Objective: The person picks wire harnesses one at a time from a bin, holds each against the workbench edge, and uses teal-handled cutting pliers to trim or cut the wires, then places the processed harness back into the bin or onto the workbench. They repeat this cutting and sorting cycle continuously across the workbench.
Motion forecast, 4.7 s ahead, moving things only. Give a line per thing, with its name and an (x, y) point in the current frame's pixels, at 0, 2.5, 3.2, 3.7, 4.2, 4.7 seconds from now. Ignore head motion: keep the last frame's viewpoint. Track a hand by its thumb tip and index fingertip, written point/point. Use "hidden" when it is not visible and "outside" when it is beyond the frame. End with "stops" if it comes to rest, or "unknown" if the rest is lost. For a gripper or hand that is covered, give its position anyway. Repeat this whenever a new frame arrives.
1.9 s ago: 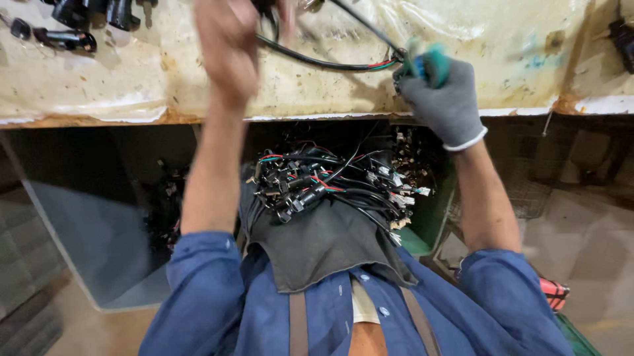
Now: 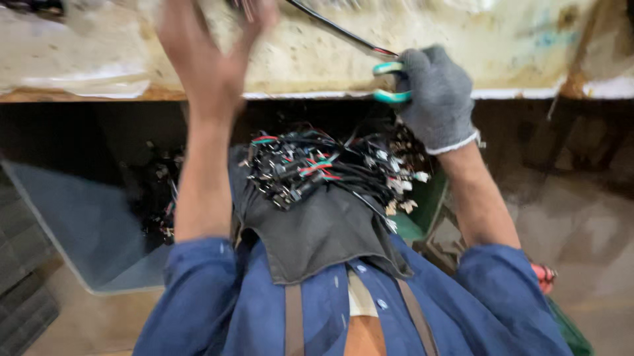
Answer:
teal-handled pliers: (392, 83) outside (398, 78) (405, 79) (421, 87) (350, 187)
black wire harness: hidden hidden outside (404, 0) outside (361, 78)
right hand: (403, 77)/(407, 63) outside (396, 79)/(408, 57) (399, 76)/(420, 72) (415, 81)/(423, 69) (342, 158)/(344, 141)

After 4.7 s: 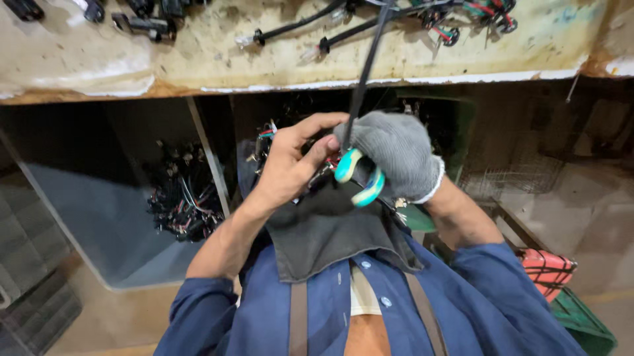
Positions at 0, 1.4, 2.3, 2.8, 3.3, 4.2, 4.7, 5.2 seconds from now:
teal-handled pliers: (360, 178) (369, 72) (405, 157) (497, 104) (459, 15) (382, 93) (357, 186) (492, 142)
black wire harness: hidden (383, 13) (286, 77) (292, 84) hidden hidden hidden hidden
black wire harness: hidden hidden hidden hidden hidden (327, 8) (323, 76) (290, 76)
black ignition switch barrel: hidden outside (330, 137) (333, 153) hidden hidden hidden hidden
black ignition switch barrel: hidden hidden (174, 23) (174, 23) (174, 23) (305, 135) (321, 137) (325, 155)
left hand: (336, 142)/(345, 124) (190, 6)/outside (346, 131)/(359, 120) (345, 158)/(352, 131) (289, 134)/(280, 82) (319, 133)/(324, 125) (337, 139)/(347, 123) (348, 162)/(350, 125)
right hand: (351, 149)/(352, 131) (378, 78)/(399, 62) (363, 131)/(364, 132) (365, 118)/(376, 100) (463, 7)/outside (394, 84)/(396, 64) (346, 138)/(356, 140) (380, 123)/(374, 125)

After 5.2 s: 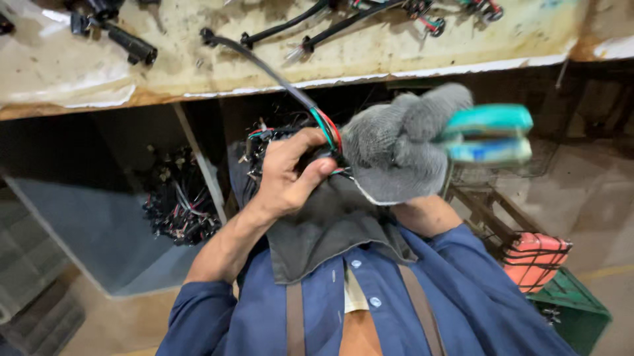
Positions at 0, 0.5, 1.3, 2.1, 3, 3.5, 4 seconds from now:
teal-handled pliers: (482, 134) (436, 100) (378, 58) (387, 108) (478, 71) outside (357, 78)
black wire harness: hidden hidden (402, 3) (410, 10) (296, 59) hidden hidden
black wire harness: hidden hidden hidden hidden hidden (326, 4) (289, 31)
black ignition switch barrel: (131, 44) (131, 44) (277, 123) (317, 125) (323, 151) hidden hidden
left hand: (339, 162)/(339, 124) (258, 147)/(270, 126) (254, 114)/(279, 80) (330, 118)/(339, 108) (347, 158)/(339, 101) (288, 147)/(288, 121) outside
right hand: (369, 120)/(364, 123) outside (374, 55)/(395, 41) (367, 94)/(369, 68) (355, 100)/(365, 89) outside (377, 79)/(376, 56)

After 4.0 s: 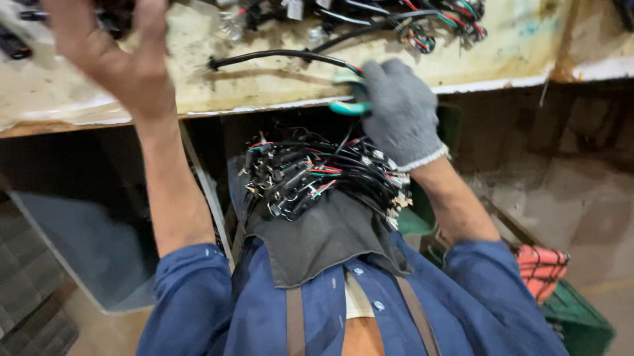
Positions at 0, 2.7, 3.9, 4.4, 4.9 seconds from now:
teal-handled pliers: (352, 96) (525, 51) (300, 28) (316, 52) (331, 75)
black wire harness: hidden (362, 33) (352, 149) hidden hidden
black ignition switch barrel: hidden (174, 46) (373, 241) hidden hidden
left hand: (165, 2)/outside (165, 41)/(171, 24) (353, 223)/(378, 177) (269, 159)/(287, 132) (190, 29)/(161, 6)
right hand: (371, 97)/(370, 76) (438, 85)/(446, 61) (314, 46)/(316, 33) unknown

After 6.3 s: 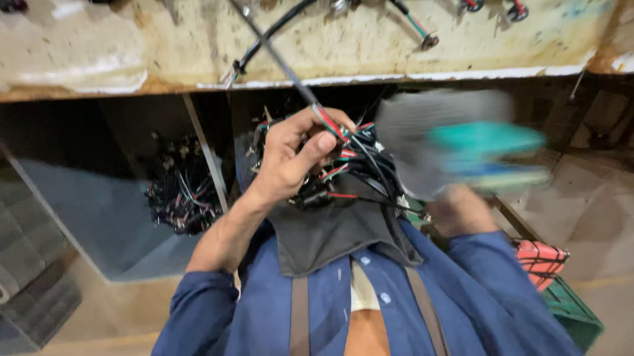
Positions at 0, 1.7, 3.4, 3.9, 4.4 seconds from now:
teal-handled pliers: (480, 155) (377, 100) (404, 70) (429, 54) (427, 57)
left hand: (330, 139)/(344, 129) outside unknown
right hand: (373, 128)/(378, 113) (390, 89)/(387, 76) (417, 67)/(424, 52) (419, 54)/(441, 23) (419, 57)/(435, 43)

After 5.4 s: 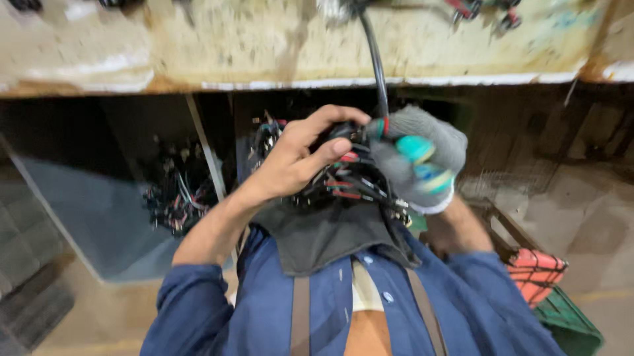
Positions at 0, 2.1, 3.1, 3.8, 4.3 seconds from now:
teal-handled pliers: (423, 164) (413, 91) (429, 70) (443, 72) (520, 145)
black wire harness: (374, 59) (357, 161) stops
black wire harness: hidden (337, 22) (352, 8) (339, 38) (282, 180)
black ignition switch barrel: hidden hidden (314, 115) (334, 124) (329, 130)
left hand: (344, 145)/(354, 121) outside (329, 124)/(333, 100) (338, 126)/(353, 114) (334, 135)/(344, 125)
right hand: (369, 145)/(373, 134) (407, 65)/(417, 49) (421, 53)/(444, 44) (400, 80)/(412, 50) (396, 116)/(390, 115)

